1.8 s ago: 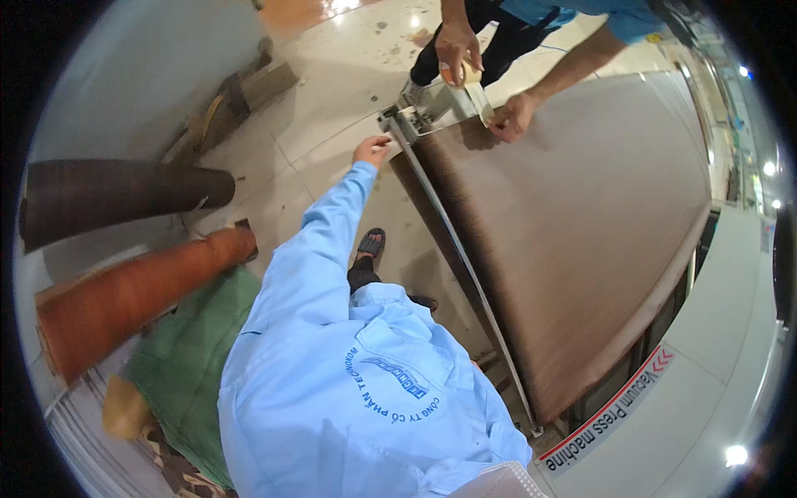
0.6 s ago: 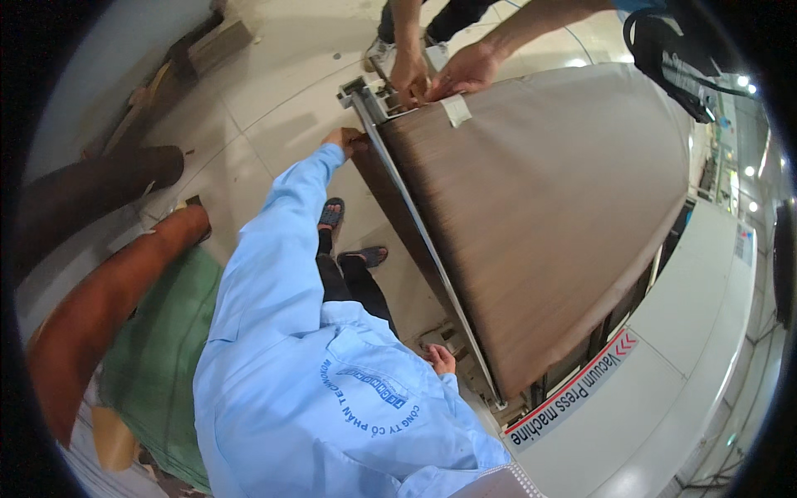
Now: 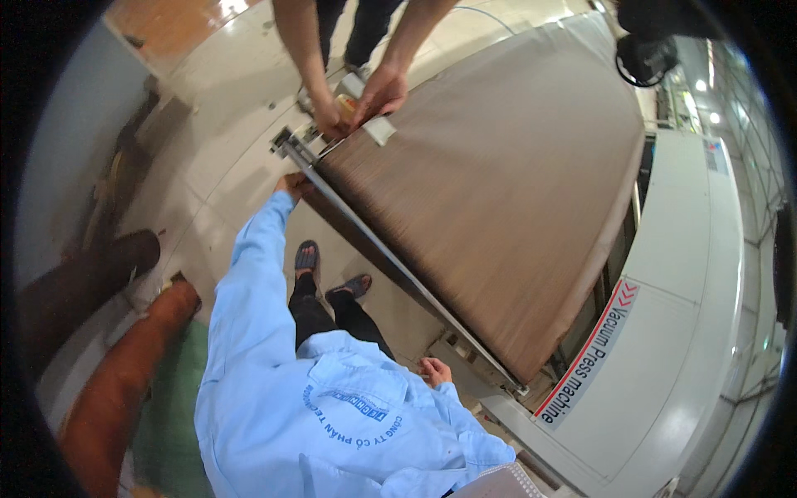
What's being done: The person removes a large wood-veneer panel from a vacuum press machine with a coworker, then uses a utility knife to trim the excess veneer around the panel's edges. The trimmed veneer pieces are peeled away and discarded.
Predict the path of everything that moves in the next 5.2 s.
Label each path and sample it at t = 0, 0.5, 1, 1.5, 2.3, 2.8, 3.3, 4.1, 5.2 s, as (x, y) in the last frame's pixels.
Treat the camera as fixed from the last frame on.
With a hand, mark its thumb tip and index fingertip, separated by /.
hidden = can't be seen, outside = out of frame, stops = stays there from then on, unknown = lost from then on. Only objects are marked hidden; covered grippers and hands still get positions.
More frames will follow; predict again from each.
left hand: (310, 185)/(312, 176) (296, 194)/(292, 177) (341, 204)/(341, 175) (331, 207)/(327, 175) (286, 254)/(281, 251) (257, 303)/(256, 304) (207, 307)/(210, 307) (119, 187)/(118, 200) outside
right hand: (425, 360)/(421, 360) (417, 366)/(413, 367) (401, 357)/(398, 357) (387, 363)/(384, 364) (426, 358)/(424, 355) (391, 342)/(388, 341) (322, 286)/(325, 279) (191, 107)/(196, 107) (335, 40)/(335, 51)

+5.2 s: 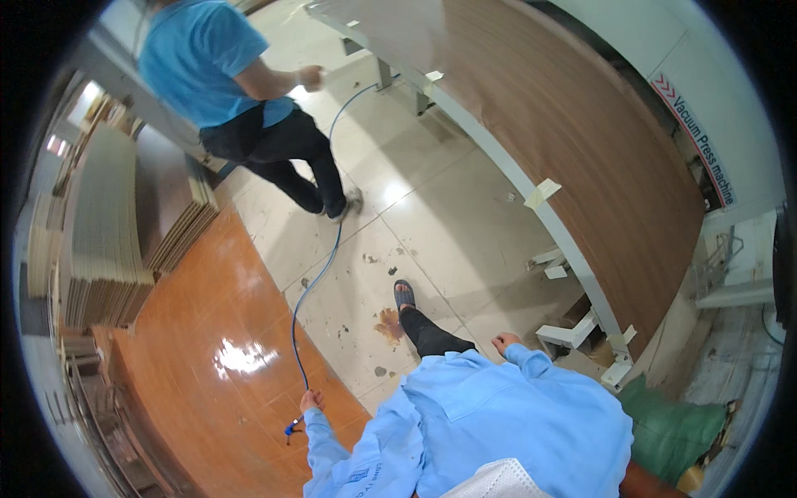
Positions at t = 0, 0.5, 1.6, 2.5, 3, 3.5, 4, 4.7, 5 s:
brown wood-grain veneer sheet: (560, 112) (560, 112) (560, 112) (560, 112) (560, 112) (560, 112) (560, 112) (357, 4) (361, 4)
left hand: (306, 388)/(311, 387) (308, 320)/(313, 322) (254, 138)/(257, 145) (235, 72)/(236, 76) (252, 40)/(251, 43) (294, 18)/(295, 22) (321, 15)/(325, 17) (319, 24)/(324, 24) (320, 23)/(322, 24)
right hand: (490, 340)/(494, 337) (431, 111)/(443, 96) (369, 34)/(379, 30) (339, 9)/(350, 8) (351, 1)/outside (329, 2)/outside (306, 17)/(308, 19) (314, 19)/(315, 22) (316, 20)/(316, 22)

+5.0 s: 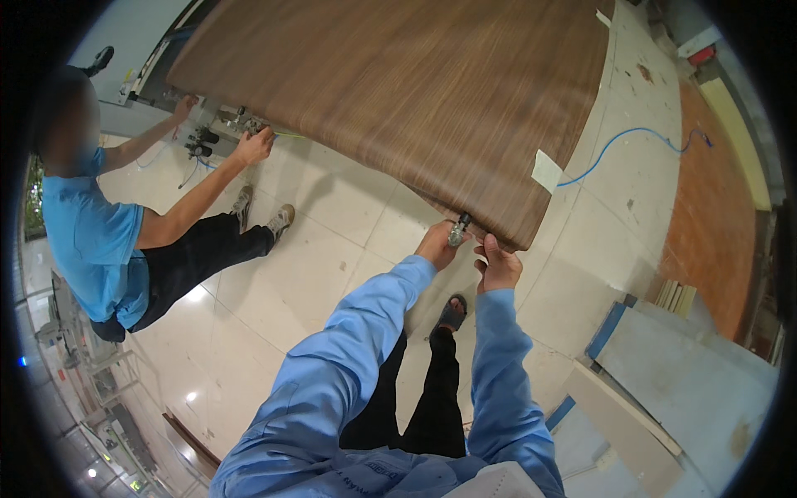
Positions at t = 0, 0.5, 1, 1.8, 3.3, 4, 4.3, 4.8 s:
brown wood-grain veneer sheet: (423, 81) (413, 105) (411, 96) (412, 106) (416, 137) (421, 133) (418, 135) (415, 131)
metal toggle clamp: (460, 229) (448, 246) stops
left hand: (464, 240)/(457, 238) (446, 255)/(451, 245) (447, 207)/(441, 211) (455, 213)/(452, 216) (454, 215)/(453, 219) (454, 215)/(455, 221) (454, 222)/(457, 216) (459, 213)/(458, 214)
right hand: (488, 234)/(488, 234) (491, 234)/(490, 235) (490, 235)/(492, 236) (489, 236)/(489, 236) (487, 235)/(483, 238) (472, 239)/(475, 227) (476, 232)/(478, 227) (471, 249)/(477, 248)

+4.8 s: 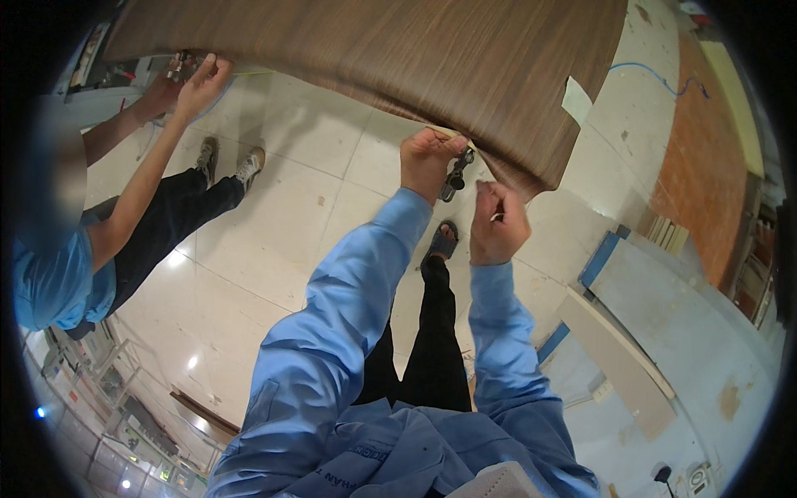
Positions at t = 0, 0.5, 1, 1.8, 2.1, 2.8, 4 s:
brown wood-grain veneer sheet: (405, 44) (393, 49) (388, 19) (391, 12) (395, 32) (388, 31) (375, 26)
left hand: (463, 138)/(461, 139) (460, 140)/(458, 143) (458, 147)/(456, 146) (462, 145)/(458, 150) (465, 143)/(462, 147) (462, 147)/(461, 144) (451, 150)/(449, 147)
right hand: (481, 181)/(488, 180) (487, 160)/(492, 159) (484, 161)/(492, 159) (447, 191)/(435, 181) (451, 190)/(436, 193) (471, 160)/(462, 148) (467, 176)/(457, 163)

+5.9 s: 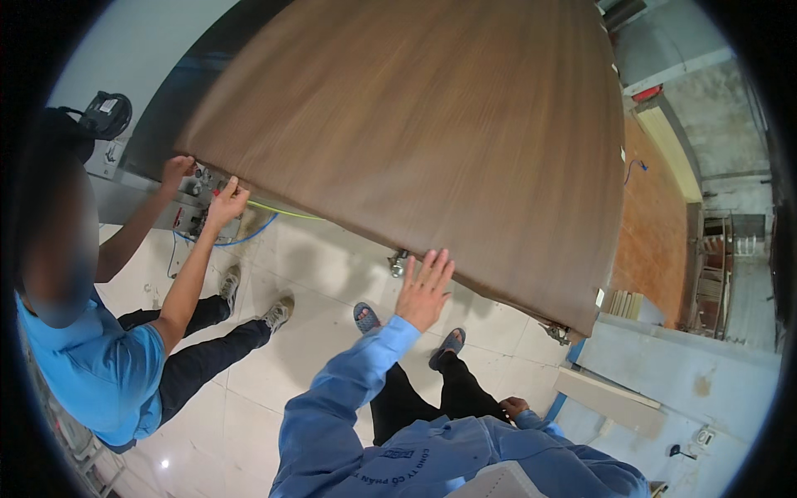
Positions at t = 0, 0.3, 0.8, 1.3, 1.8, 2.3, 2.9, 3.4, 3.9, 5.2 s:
left hand: (452, 298)/(452, 265) (443, 266)/(436, 230) (439, 195)/(420, 159) (488, 192)/(481, 159) (535, 260)/(537, 230) (554, 292)/(560, 264) (495, 252)/(482, 222) (518, 324)/(517, 309) (405, 331)/(400, 328) (319, 440)/(322, 436)
right hand: (501, 403)/(499, 403) (502, 390)/(499, 392) (494, 388)/(491, 390) (487, 405)/(482, 406) (486, 408)/(479, 409) (495, 405)/(488, 405) (521, 393)/(515, 394) (520, 392)/(514, 393) (512, 384)/(505, 384) (433, 388)/(431, 383)

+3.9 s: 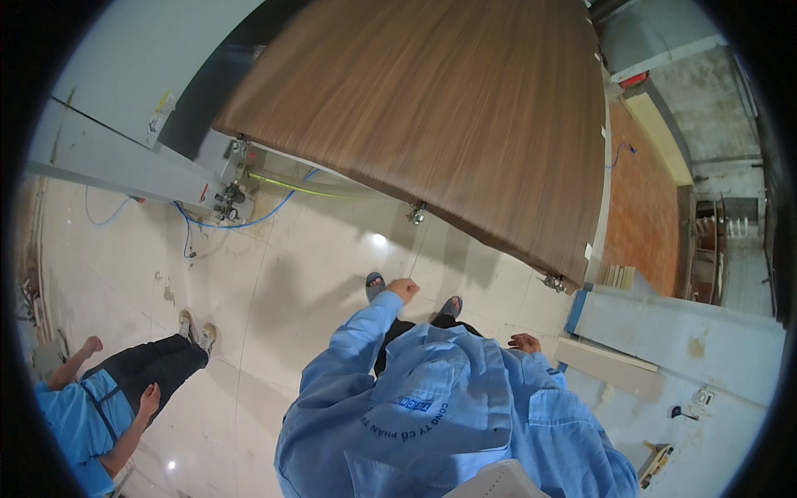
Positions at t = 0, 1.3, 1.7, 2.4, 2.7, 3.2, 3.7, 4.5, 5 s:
left hand: (418, 289)/(413, 288) (338, 405)/(340, 402) (344, 443)/(346, 441) outside outside outside outside outside outside
right hand: (517, 334)/(511, 336) (446, 343)/(443, 339) (361, 393)/(359, 384) (283, 453)/(278, 446) (270, 481)/(266, 476) outside outside outside outside

